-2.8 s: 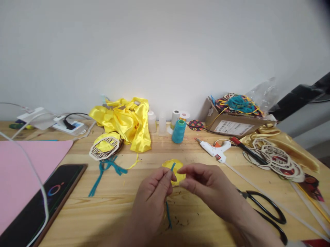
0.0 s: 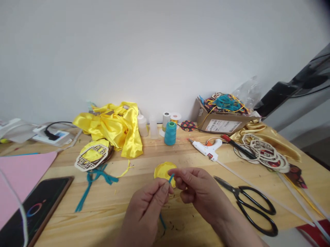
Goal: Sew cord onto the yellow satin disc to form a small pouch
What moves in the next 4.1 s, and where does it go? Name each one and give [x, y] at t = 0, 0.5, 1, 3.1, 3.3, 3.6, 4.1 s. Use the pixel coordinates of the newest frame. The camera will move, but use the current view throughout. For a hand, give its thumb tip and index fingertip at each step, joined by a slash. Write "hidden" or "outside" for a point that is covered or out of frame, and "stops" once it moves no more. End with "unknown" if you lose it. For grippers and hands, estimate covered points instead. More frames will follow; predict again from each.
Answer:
short teal cord: [161, 209] [157, 205] [164, 212] [169, 211] [166, 210] [160, 215] [160, 220]
left hand: [170, 186]/[175, 193] [164, 173]/[170, 181] [174, 183]/[178, 195] [171, 177]/[174, 183] [169, 177]/[173, 184] [173, 179]/[173, 190] [174, 180]/[177, 189]
right hand: [179, 170]/[170, 176] [172, 197]/[173, 204] [174, 173]/[175, 181] unknown

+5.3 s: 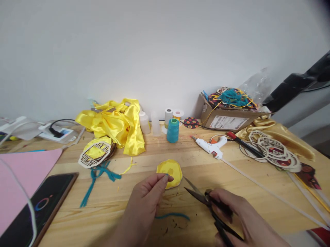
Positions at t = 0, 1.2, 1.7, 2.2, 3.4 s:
short teal cord: [157, 217] [155, 215] [155, 214] [170, 213] [141, 221]
black scissors: [211, 204] [202, 204] [244, 199] stops
left hand: [169, 176]/[174, 178] [166, 175]/[172, 177] [144, 164]/[167, 164] [160, 176]/[175, 171] [146, 180]/[147, 188]
right hand: [216, 231]/[211, 214] [207, 220]/[212, 221] [236, 195]/[235, 196] [170, 192]/[171, 201] [176, 170]/[174, 174]

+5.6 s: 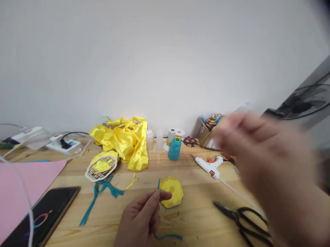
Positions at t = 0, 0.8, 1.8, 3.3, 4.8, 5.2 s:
short teal cord: [156, 235] [170, 222] [170, 228] [205, 181] [165, 234] [163, 237]
left hand: [162, 190]/[169, 194] [174, 191]/[177, 192] [174, 189]/[179, 190] [172, 225]/outside [171, 195]/[173, 200] [172, 196]/[174, 202]
right hand: [212, 138]/[205, 141] [180, 201]/[176, 205] [188, 198]/[183, 196] [197, 184]/[199, 194] [226, 236]/[219, 232] [258, 235]/[247, 218]

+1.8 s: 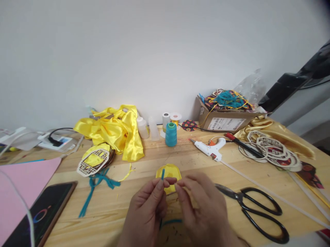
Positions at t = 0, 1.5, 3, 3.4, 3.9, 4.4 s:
short teal cord: [161, 221] [195, 174] [156, 228] [155, 231] stops
black scissors: [244, 201] [244, 201] [244, 201] [244, 201] [212, 221] [192, 211]
left hand: [165, 181]/[172, 180] [158, 224]/[173, 246] [162, 186]/[166, 191] [164, 187]/[168, 193] [163, 190]/[168, 193] [167, 196]/[172, 197]
right hand: [181, 189]/[176, 187] [185, 177]/[188, 189] [226, 221]/[218, 216] [261, 213]/[249, 198] [217, 241]/[209, 225] [184, 236]/[201, 231]

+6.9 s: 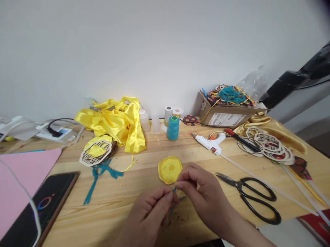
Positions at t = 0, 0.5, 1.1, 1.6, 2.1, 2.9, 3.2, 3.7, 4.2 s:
short teal cord: [174, 201] [146, 214] [151, 209] [174, 199] [173, 200] [176, 196] [177, 194] [180, 190] [184, 163]
left hand: [175, 191]/[178, 206] [148, 176]/[149, 181] [159, 167]/[168, 167] [181, 175]/[185, 185] [178, 175]/[182, 182] [180, 178]/[183, 191] [181, 177]/[184, 189] [184, 182]/[188, 195] [168, 180]/[169, 188]
right hand: [181, 179]/[183, 188] [178, 175]/[177, 181] [181, 173]/[181, 180] [188, 170]/[188, 176] [182, 174]/[180, 172] [181, 171]/[180, 178] [181, 172]/[180, 173] [187, 175]/[191, 177] [195, 154]/[195, 161]

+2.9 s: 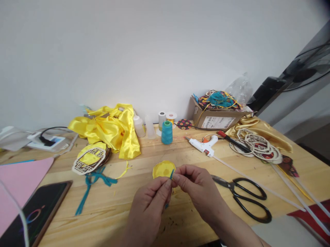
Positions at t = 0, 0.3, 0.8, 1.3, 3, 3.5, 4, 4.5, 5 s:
short teal cord: [168, 200] [168, 198] [171, 194] [173, 167] [154, 212] [153, 210] [150, 206] stops
black scissors: [236, 190] [236, 190] [236, 190] [236, 190] [236, 190] [230, 188] [187, 190] [178, 184] [222, 187]
left hand: [172, 182]/[175, 195] [173, 181]/[176, 193] [175, 185]/[179, 198] [159, 184]/[160, 193] [164, 172]/[164, 175] [160, 174]/[163, 178] [159, 172]/[163, 175] [161, 173]/[168, 174] [150, 166]/[160, 170]
right hand: [172, 175]/[172, 182] [172, 176]/[171, 177] [177, 178]/[180, 181] [183, 158]/[183, 165] unknown

